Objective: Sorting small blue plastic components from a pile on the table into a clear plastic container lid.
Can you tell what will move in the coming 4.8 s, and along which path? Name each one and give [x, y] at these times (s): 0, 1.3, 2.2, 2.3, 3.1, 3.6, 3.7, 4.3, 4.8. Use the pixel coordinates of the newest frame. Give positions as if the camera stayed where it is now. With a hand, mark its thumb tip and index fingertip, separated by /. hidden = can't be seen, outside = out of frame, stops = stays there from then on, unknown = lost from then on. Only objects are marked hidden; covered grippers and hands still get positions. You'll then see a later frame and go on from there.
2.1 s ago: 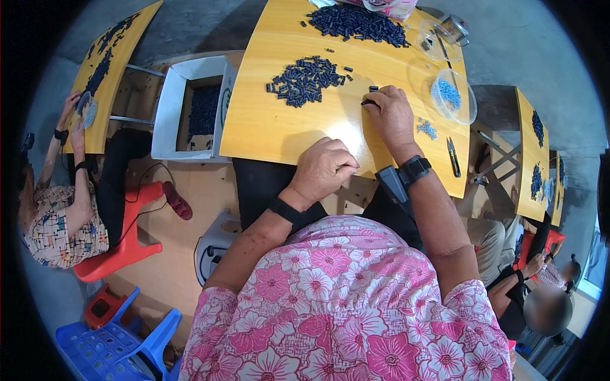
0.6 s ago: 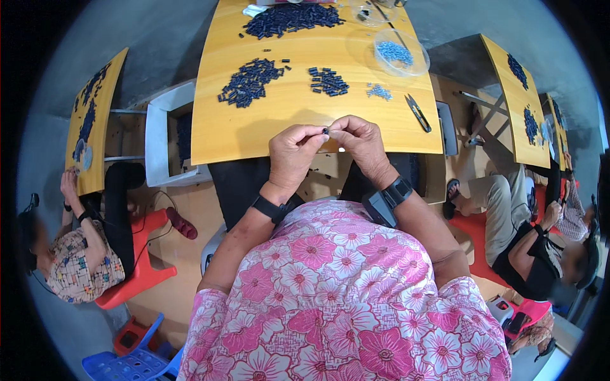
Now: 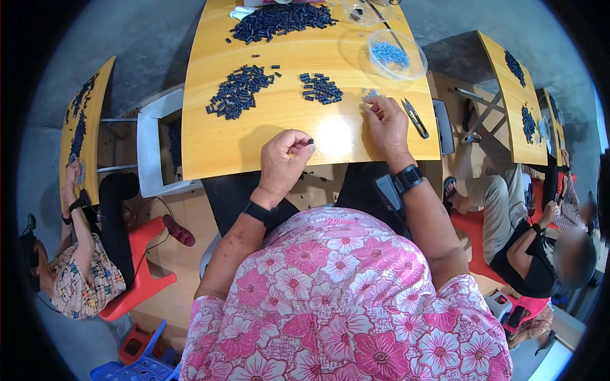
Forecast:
right hand: [367, 110]/[367, 102] [370, 121]/[365, 117] [324, 130]/[319, 127] [323, 129]/[318, 128] [321, 135]/[316, 133] [325, 140]/[315, 133] [325, 140]/[314, 132] [327, 145]/[318, 136] [312, 118]/[307, 115]

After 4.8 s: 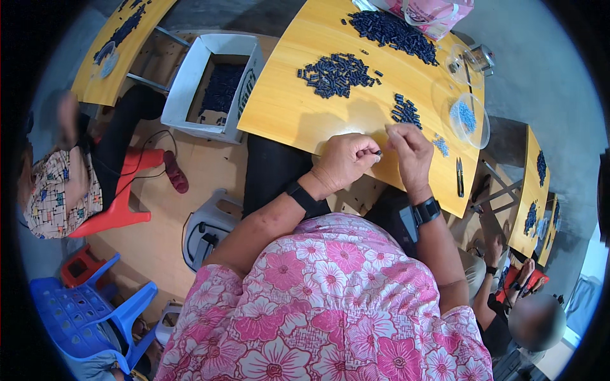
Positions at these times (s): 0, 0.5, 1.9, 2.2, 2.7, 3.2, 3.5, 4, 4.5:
right hand: [389, 137]/[386, 131] [351, 102]/[350, 96] [365, 135]/[366, 124] [375, 136]/[371, 125] [389, 140]/[383, 137] [387, 143]/[385, 138] [386, 142]/[384, 137] [382, 144]/[379, 140] [380, 145]/[378, 140]

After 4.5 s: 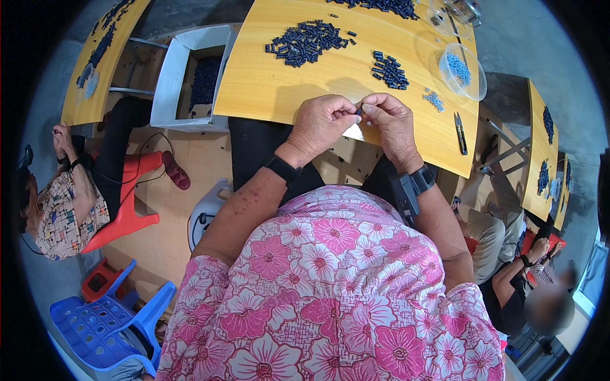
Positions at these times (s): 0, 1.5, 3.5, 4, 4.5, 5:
small dark blue plastic cap: [361, 107] [360, 108] hidden hidden hidden [367, 120]
right hand: [366, 107]/[363, 102] [365, 116]/[361, 106] [332, 91]/[326, 75] [313, 105]/[314, 87] [320, 114]/[319, 99] [381, 73]/[353, 76]

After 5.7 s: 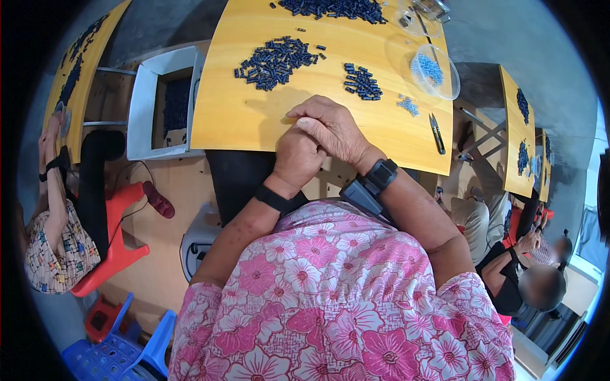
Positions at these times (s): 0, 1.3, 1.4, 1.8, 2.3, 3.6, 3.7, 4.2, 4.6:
small dark blue plastic sleeve: hidden hidden hidden hidden [336, 134] [403, 152] hidden hidden hidden
small dark blue plastic cap: hidden hidden hidden hidden [338, 133] [405, 151] hidden hidden hidden
left hand: [328, 143]/[326, 134] [331, 139]/[325, 122] [330, 140]/[324, 123] [326, 144]/[323, 133] [335, 140]/[334, 138] [350, 159]/[352, 156] [348, 157]/[350, 155] [340, 144]/[343, 140] [333, 144]/[337, 139]
right hand: [300, 121]/[295, 116] [292, 137]/[289, 118] [292, 136]/[288, 119] [292, 132]/[288, 119] [344, 135]/[332, 124] [399, 159]/[400, 145] [431, 164]/[437, 154] [450, 165]/[454, 159] [382, 118]/[379, 111]

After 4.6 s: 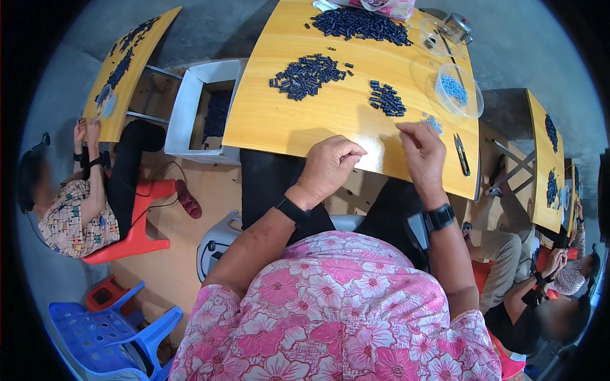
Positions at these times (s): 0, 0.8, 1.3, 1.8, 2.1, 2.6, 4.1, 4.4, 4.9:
small dark blue plastic sleeve: hidden [370, 105] [365, 104] [374, 130] [379, 152] [378, 169] [371, 156] stops
left hand: [356, 157]/[360, 153] [354, 159]/[360, 155] [354, 158]/[359, 152] [352, 158]/[357, 153] [364, 165]/[366, 162] [374, 169]/[375, 170] [366, 161]/[369, 156] [362, 162]/[363, 157] [364, 165]/[366, 159]
right hand: [405, 135]/[402, 127] [375, 110]/[376, 107] [369, 107]/[373, 109] [379, 136]/[377, 131] [383, 157]/[382, 149] [383, 174]/[383, 166] [410, 160]/[412, 156] [428, 141]/[429, 134] [423, 131]/[421, 126]

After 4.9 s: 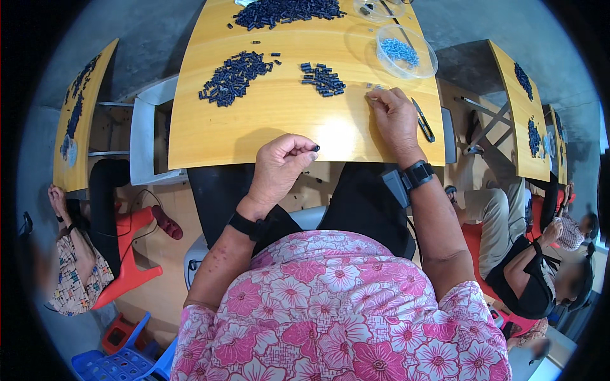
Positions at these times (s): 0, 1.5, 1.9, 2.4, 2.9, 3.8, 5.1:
small dark blue plastic sleeve: [315, 149] [317, 153] [319, 168] [328, 175] stops
tiny light blue plastic insert: hidden hidden [342, 153] [337, 168] [331, 173] hidden hidden
left hand: [313, 156]/[314, 150] [313, 161]/[314, 155] [315, 176]/[316, 170] [322, 185]/[323, 176] [322, 185]/[323, 179] [322, 184]/[322, 180] [324, 182]/[327, 173]
right hand: [375, 104]/[372, 99] [374, 122]/[373, 115] [348, 154]/[338, 148] [344, 169]/[334, 158] [337, 175]/[327, 165] [336, 178]/[327, 170] [336, 177]/[327, 164]

